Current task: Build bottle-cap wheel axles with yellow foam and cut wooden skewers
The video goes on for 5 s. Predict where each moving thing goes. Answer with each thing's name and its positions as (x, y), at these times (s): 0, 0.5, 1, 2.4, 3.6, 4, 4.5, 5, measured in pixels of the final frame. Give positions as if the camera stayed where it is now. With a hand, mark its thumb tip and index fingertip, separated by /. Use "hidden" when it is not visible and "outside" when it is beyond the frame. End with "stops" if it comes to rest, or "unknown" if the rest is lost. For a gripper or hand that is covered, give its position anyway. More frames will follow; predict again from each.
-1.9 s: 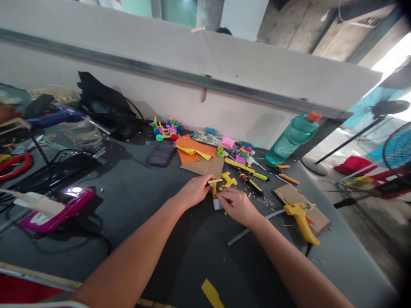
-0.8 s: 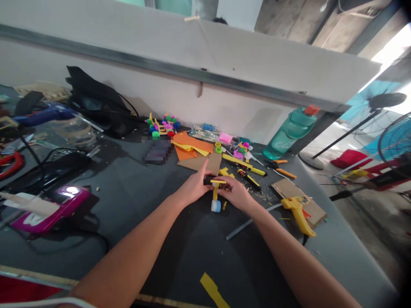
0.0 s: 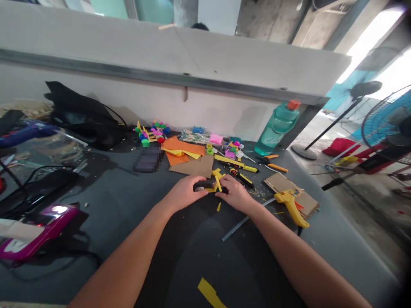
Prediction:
left hand: (207, 189)/(207, 180) (205, 192)/(208, 188) (204, 191)/(207, 189) (204, 190)/(210, 183) (204, 193)/(212, 188) (204, 191)/(210, 187) (204, 191)/(210, 188) (206, 194)/(214, 188)

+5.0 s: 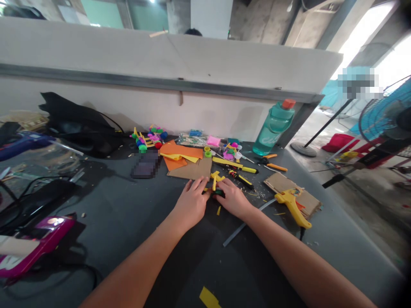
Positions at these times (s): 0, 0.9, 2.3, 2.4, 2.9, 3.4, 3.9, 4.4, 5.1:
left hand: (205, 199)/(213, 192) (203, 197)/(207, 190) (212, 201)/(217, 185) (212, 201)/(216, 184) (206, 198)/(212, 186) (207, 189)/(211, 189) (211, 192)/(211, 182) (213, 194)/(215, 183) (213, 191)/(211, 185)
right hand: (217, 196)/(214, 191) (216, 196)/(215, 190) (216, 196)/(211, 192) (217, 196)/(211, 192) (216, 196)/(213, 194) (220, 197)/(211, 185) (220, 190)/(211, 177) (214, 188)/(211, 186) (214, 192)/(212, 186)

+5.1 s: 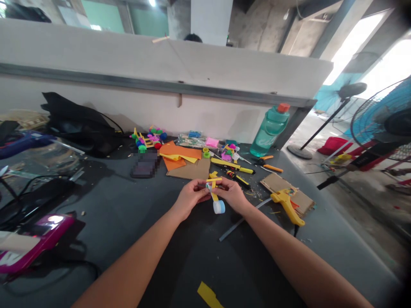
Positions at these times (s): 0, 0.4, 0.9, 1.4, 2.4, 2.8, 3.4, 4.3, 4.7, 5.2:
yellow toy scooter with bottle-cap wheels: (215, 194) (214, 194) (215, 193) (210, 195) (204, 188) (197, 183) (187, 177) (191, 181) (194, 181) (194, 184)
black and yellow metal snips: (238, 178) (238, 178) (238, 178) (238, 178) hidden hidden (237, 177) (232, 202) (225, 204) (220, 205)
left hand: (211, 190)/(209, 185) (212, 190)/(208, 186) (210, 188)/(210, 184) (208, 185)/(209, 186) (207, 184)/(207, 181) (201, 180)/(198, 176) (189, 173)/(186, 170) (194, 177)/(189, 167) (196, 178)/(196, 174) (196, 180)/(196, 173)
right hand: (212, 191)/(210, 185) (211, 192)/(211, 186) (211, 189)/(212, 185) (206, 193)/(214, 184) (211, 188)/(209, 182) (213, 181)/(212, 178) (234, 182)/(238, 167) (230, 209)/(228, 193) (228, 219)/(224, 198) (229, 222)/(225, 197)

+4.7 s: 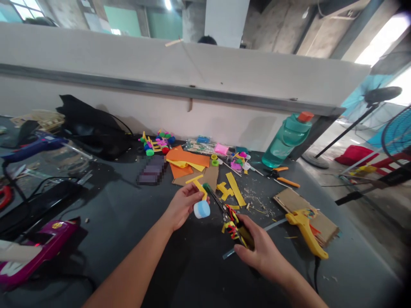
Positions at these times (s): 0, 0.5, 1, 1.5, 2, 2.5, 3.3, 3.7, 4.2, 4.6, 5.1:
right hand: (238, 244)/(234, 217) (239, 247)/(235, 215) (241, 246)/(236, 214) (242, 246)/(236, 215) (242, 242)/(237, 214) (242, 241)/(239, 213) (244, 240)/(240, 213) stops

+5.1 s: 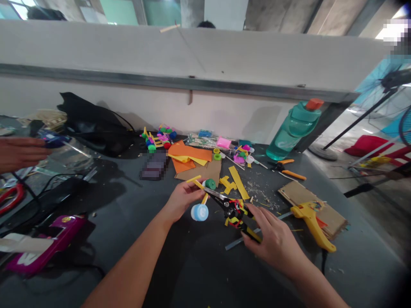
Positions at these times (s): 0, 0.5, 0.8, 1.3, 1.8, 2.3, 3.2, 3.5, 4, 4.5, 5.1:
yellow toy scooter with bottle-cap wheels: (202, 197) (202, 197) (203, 197) (204, 199) (204, 199) (205, 200) (206, 201) (206, 201) (206, 201) (209, 203) (231, 224)
black and yellow metal snips: (234, 213) (233, 213) (234, 213) (234, 213) (234, 212) (234, 213) (234, 213) (234, 213) (235, 211) (253, 200) (264, 203)
left hand: (205, 192)/(207, 180) (205, 191)/(208, 180) (206, 193)/(208, 180) (207, 193)/(209, 181) (207, 194)/(208, 182) (208, 195)/(210, 182) (209, 197)/(211, 183) (209, 198)/(212, 183) (210, 198)/(212, 185) (213, 203)/(213, 196) (235, 226)/(236, 222)
right hand: (249, 230)/(245, 205) (249, 230)/(244, 205) (249, 230)/(244, 205) (249, 230)/(244, 204) (250, 229)/(245, 205) (249, 229)/(246, 204) (248, 229)/(245, 206) (249, 230)/(245, 206) (247, 230)/(246, 204) (252, 212)/(264, 193) (245, 219)/(239, 212)

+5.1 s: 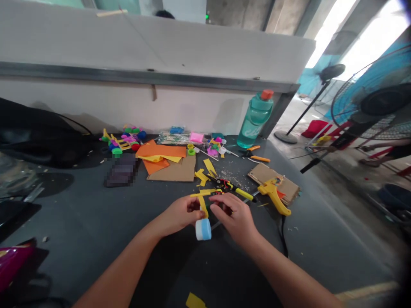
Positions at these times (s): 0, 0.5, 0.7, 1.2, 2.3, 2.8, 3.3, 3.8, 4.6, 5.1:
yellow toy scooter with bottle-cap wheels: (203, 214) (210, 217) (210, 217) (212, 220) (203, 207) (200, 207) (204, 199) (201, 201) (179, 170) (184, 163)
left hand: (207, 215)/(208, 211) (208, 218)/(212, 212) (208, 217)/(214, 206) (206, 219)/(209, 212) (198, 200)/(195, 195) (198, 199)/(194, 194) (203, 199)/(200, 190) (205, 200)/(205, 206) (181, 169)/(181, 173) (182, 163)/(180, 167)
right hand: (215, 206)/(210, 201) (212, 206)/(211, 208) (214, 205)/(212, 206) (213, 207)/(213, 210) (205, 216)/(208, 204) (201, 217)/(205, 206) (202, 216)/(207, 202) (201, 218)/(206, 202) (208, 213)/(211, 199) (209, 214)/(209, 200)

